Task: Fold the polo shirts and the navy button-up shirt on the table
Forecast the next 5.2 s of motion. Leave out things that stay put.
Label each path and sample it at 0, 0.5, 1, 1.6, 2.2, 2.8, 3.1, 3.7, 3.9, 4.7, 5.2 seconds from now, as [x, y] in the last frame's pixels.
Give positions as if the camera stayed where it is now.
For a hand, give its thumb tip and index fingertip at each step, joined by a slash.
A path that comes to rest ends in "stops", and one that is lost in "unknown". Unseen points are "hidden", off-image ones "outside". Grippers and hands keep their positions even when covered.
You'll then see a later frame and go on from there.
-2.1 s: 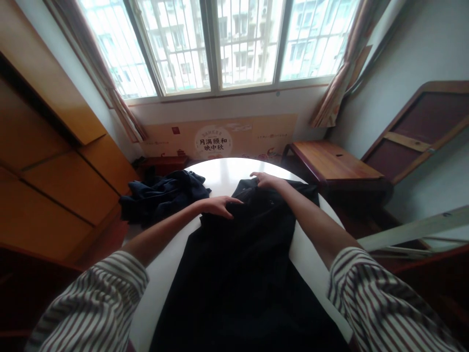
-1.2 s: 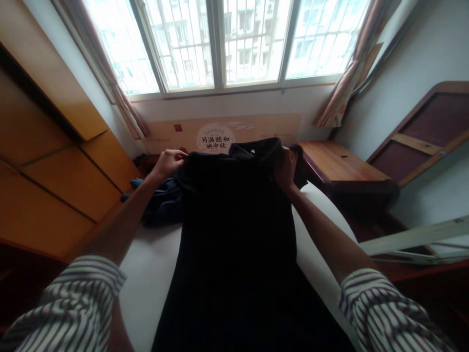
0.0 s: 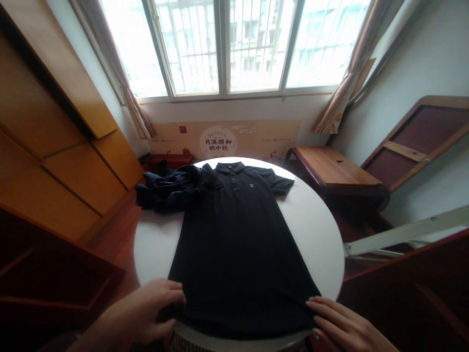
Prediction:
black polo shirt: [240, 230] [238, 235] [237, 234] [237, 232] [234, 231] [233, 230] [234, 229] [235, 227] [235, 226] [239, 215] [240, 217]
left hand: [175, 313]/[186, 309] [220, 190]/[219, 182] unknown
right hand: [323, 333]/[302, 317] [230, 229]/[227, 219] [225, 229]/[223, 213] [248, 203]/[248, 200] [284, 171]/[285, 173] [275, 178]/[275, 173] [266, 178]/[266, 180] [261, 167]/[262, 165] [262, 167]/[263, 165] [272, 171]/[272, 165] [310, 311]/[292, 280]

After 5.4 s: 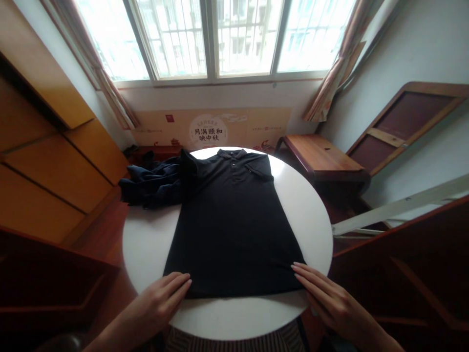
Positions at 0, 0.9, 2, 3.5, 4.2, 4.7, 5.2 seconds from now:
black polo shirt: [233, 210] [235, 218] [235, 219] [232, 220] stops
left hand: [176, 294]/[197, 284] [167, 305]/[164, 327] [152, 307]/[146, 329] [141, 303]/[154, 285] unknown
right hand: [310, 290]/[291, 275] [340, 292]/[310, 280] [353, 300]/[330, 267] [320, 272]/[301, 251] [356, 318]/[324, 277] [254, 211]/[251, 201] [272, 242]/[265, 222]

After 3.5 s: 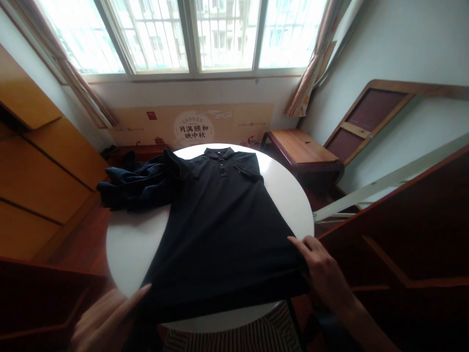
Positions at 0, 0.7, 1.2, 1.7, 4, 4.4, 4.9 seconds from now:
black polo shirt: [221, 215] [222, 217] [223, 218] [223, 218] [224, 218] [229, 214] [227, 204]
right hand: [304, 254]/[287, 238] [335, 290]/[308, 259] [243, 205]/[240, 195] [261, 233]/[253, 215] [252, 151]/[255, 150] [256, 149]/[258, 144] [267, 197]/[267, 192]

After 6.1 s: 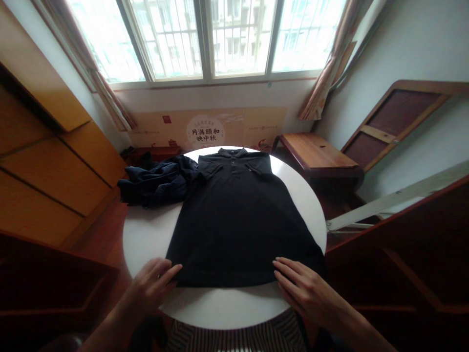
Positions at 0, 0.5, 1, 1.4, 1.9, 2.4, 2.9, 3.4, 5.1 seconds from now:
black polo shirt: [234, 205] [234, 207] [234, 207] [234, 208] [235, 209] [236, 209] [234, 212] [232, 213] [208, 207]
left hand: [171, 276]/[183, 268] [171, 266]/[181, 261] [152, 277]/[171, 270] [149, 279]/[155, 286] [147, 284]/[146, 291] [156, 291]/[153, 295] [306, 304]/[298, 276] [319, 286]/[322, 283] [169, 262]/[160, 258]
right hand: [284, 282]/[272, 275] [271, 278]/[267, 275] [323, 274]/[297, 260] [343, 283]/[317, 256] [334, 290]/[314, 271] [340, 292]/[325, 286] [309, 240]/[300, 224] [284, 175]/[284, 173] [206, 153]/[202, 150]

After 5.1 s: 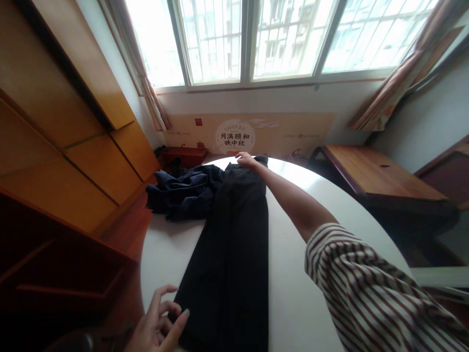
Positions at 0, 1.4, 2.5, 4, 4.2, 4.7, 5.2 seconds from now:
black polo shirt: [236, 233] [252, 253] [249, 230] [271, 241] stops
left hand: [186, 308]/[176, 289] [206, 292]/[195, 298] [266, 163]/[264, 159] [208, 311]/[227, 307] [208, 320]/[226, 315] [222, 328]/[236, 320] [223, 324]/[242, 319]
right hand: [238, 164]/[234, 160] [303, 330]/[286, 304] [281, 208]/[278, 195] outside outside outside [260, 337]/[253, 323]

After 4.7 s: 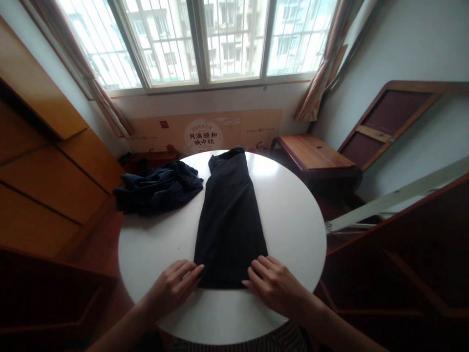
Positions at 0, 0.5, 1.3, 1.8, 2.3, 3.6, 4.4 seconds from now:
left hand: [196, 278]/[206, 268] [195, 272]/[207, 262] [193, 266]/[205, 260] [189, 267]/[202, 260] [203, 288]/[209, 274] [228, 176]/[229, 172] [228, 178]/[229, 172]
right hand: [246, 279]/[250, 279] [222, 271]/[219, 266] [210, 267]/[204, 259] [244, 262]/[225, 248] [287, 279]/[264, 260] [228, 178]/[230, 171] [244, 248]/[235, 225]

